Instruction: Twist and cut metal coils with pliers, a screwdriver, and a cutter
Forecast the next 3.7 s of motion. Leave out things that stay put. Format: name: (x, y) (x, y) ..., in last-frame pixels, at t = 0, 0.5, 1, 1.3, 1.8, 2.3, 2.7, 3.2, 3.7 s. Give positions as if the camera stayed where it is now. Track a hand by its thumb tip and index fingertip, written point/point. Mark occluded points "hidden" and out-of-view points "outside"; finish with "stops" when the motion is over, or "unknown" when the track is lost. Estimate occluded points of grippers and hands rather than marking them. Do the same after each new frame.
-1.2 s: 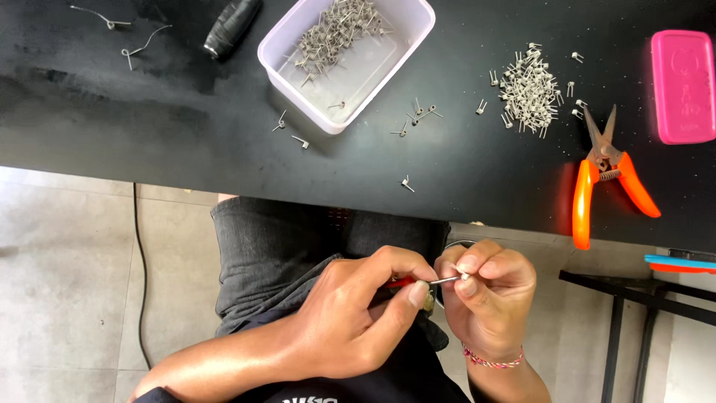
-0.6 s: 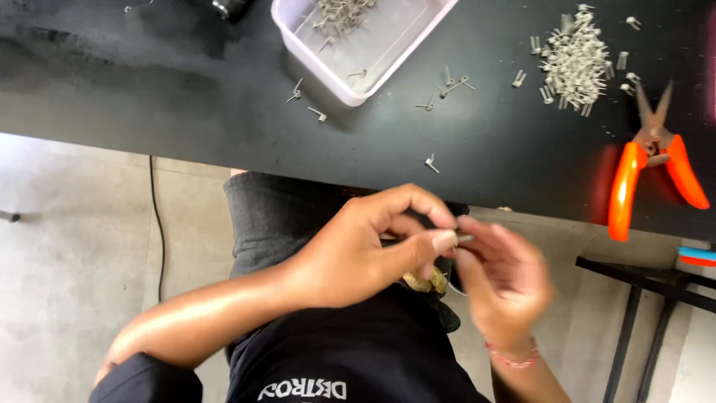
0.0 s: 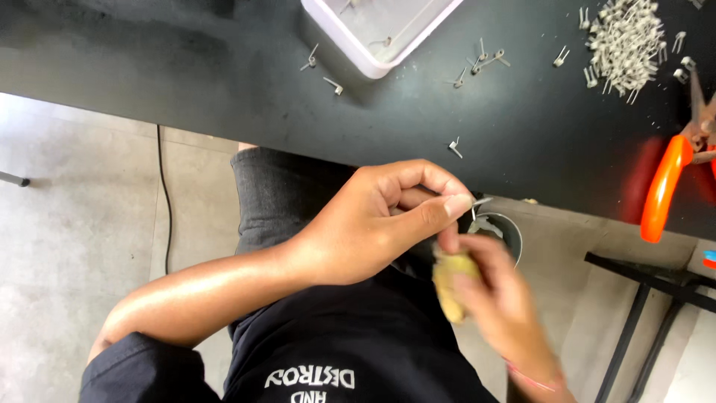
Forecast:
red-handled screwdriver: (465, 205) (463, 197) (462, 199) (455, 200) (449, 216) (447, 208) stops
small metal coil: (474, 205) (468, 197) (468, 199) (460, 202) (453, 215) (451, 206) stops
pliers with yellow-wrapped handles: (454, 278) (491, 253) (482, 243) (477, 249) (467, 256) (460, 250) stops
left hand: (462, 203)/(462, 215) (454, 198)/(465, 199) (455, 201)/(462, 201) (432, 214)/(464, 188) (438, 216)/(443, 223) (434, 211)/(450, 212) stops
right hand: (456, 274)/(452, 245) (511, 271)/(529, 264) (492, 270)/(513, 271) (480, 271)/(504, 274) (499, 278)/(512, 270) (487, 283)/(507, 279) (483, 280)/(506, 279) (492, 281)/(511, 277) (490, 283)/(509, 279)

